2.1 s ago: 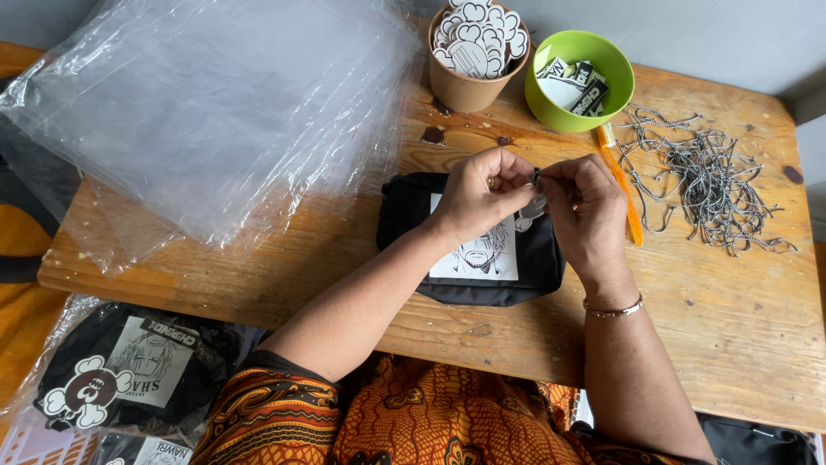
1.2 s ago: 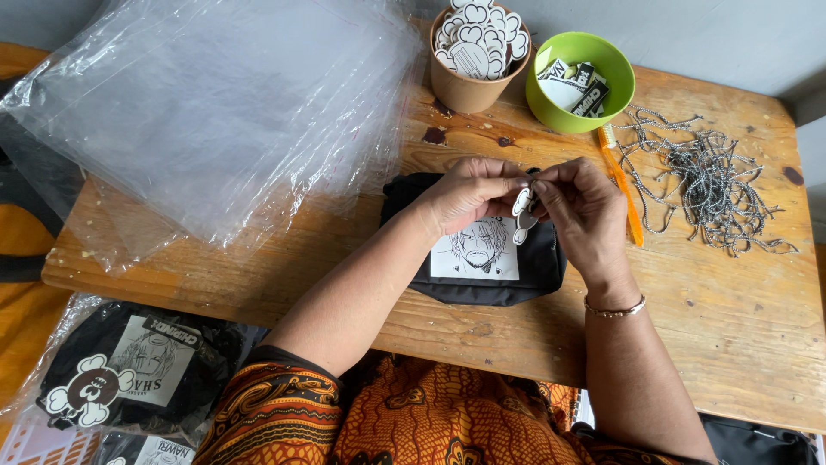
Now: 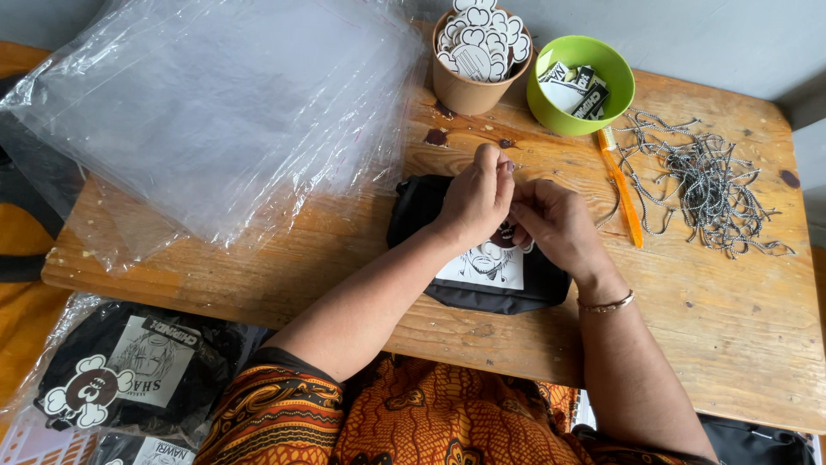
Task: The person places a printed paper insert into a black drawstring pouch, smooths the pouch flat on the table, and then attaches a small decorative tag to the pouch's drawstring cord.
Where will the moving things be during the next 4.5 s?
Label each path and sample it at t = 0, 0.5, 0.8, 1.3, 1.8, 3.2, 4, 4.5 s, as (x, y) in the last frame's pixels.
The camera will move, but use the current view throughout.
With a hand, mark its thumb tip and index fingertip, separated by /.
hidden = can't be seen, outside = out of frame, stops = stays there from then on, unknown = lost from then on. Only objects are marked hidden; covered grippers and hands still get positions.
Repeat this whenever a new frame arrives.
skull-and-crossbones hang tag: (507, 234) (501, 237) (504, 235) (511, 227) (510, 229) (534, 251) (538, 270) (534, 271)
left hand: (507, 166)/(504, 165) (508, 168)/(502, 158) (514, 172)/(510, 155) (529, 182)/(542, 169) (527, 191)/(532, 191) (525, 176)/(534, 169) (539, 184)/(532, 183) (540, 186)/(532, 193)
right hand: (514, 211)/(509, 204) (530, 212)/(512, 194) (523, 201)/(520, 198) (543, 184)/(539, 185) (576, 167)/(571, 165) (531, 216)/(537, 231) (537, 252)/(542, 251) (533, 253)/(539, 251)

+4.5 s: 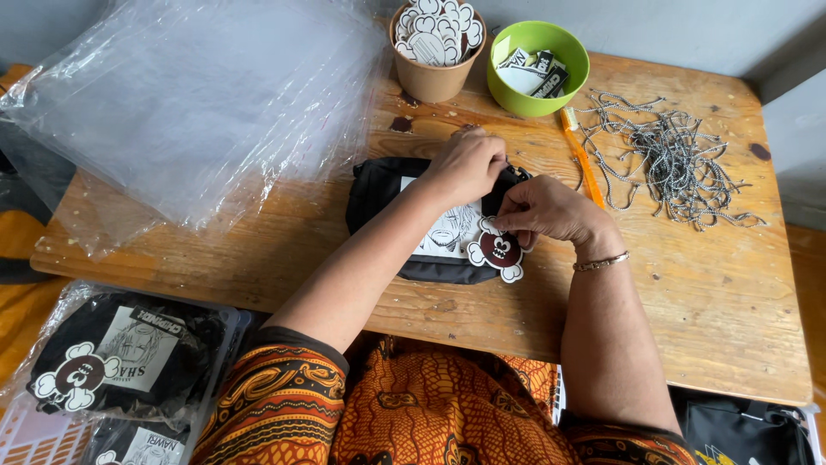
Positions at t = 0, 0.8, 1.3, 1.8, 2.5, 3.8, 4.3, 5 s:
left hand: (501, 165)/(493, 172) (498, 155)/(493, 161) (496, 147)/(491, 152) (493, 154)/(494, 152) (480, 163)/(485, 178) (509, 173)/(510, 175) (506, 177)/(507, 189) (500, 171)/(504, 173)

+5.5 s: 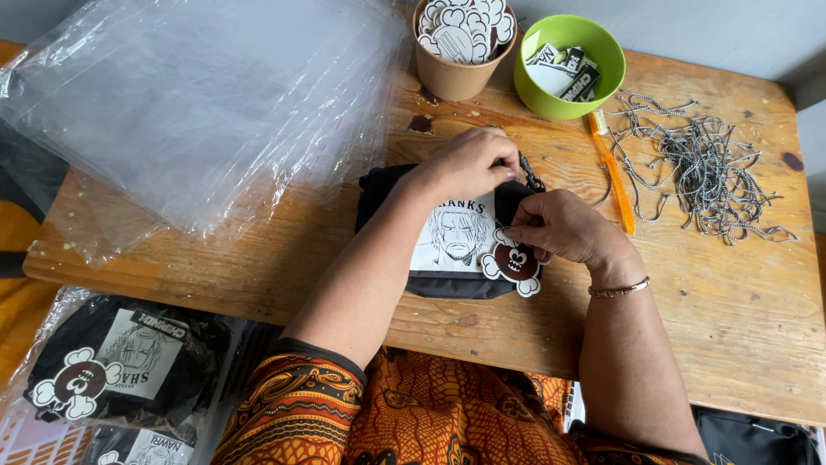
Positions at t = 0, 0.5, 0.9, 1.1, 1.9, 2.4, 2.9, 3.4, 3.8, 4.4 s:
skull-and-crossbones hang tag: (515, 260) (515, 262) (504, 241) (502, 224) (502, 219) (502, 215) stops
left hand: (510, 168)/(513, 176) (513, 166)/(512, 166) (515, 167)/(518, 159) (514, 170)/(520, 163) (505, 179)/(514, 180) (509, 167)/(506, 179) (504, 174)/(508, 181) (513, 172)/(513, 176) stops
right hand: (508, 237)/(515, 237) (510, 236)/(514, 236) (516, 216)/(517, 218) (525, 190)/(522, 191) (528, 188)/(523, 188) (523, 189)/(519, 184) (525, 178)/(523, 181) (523, 183)/(523, 183) (522, 178)/(521, 179) (520, 173)/(517, 171)

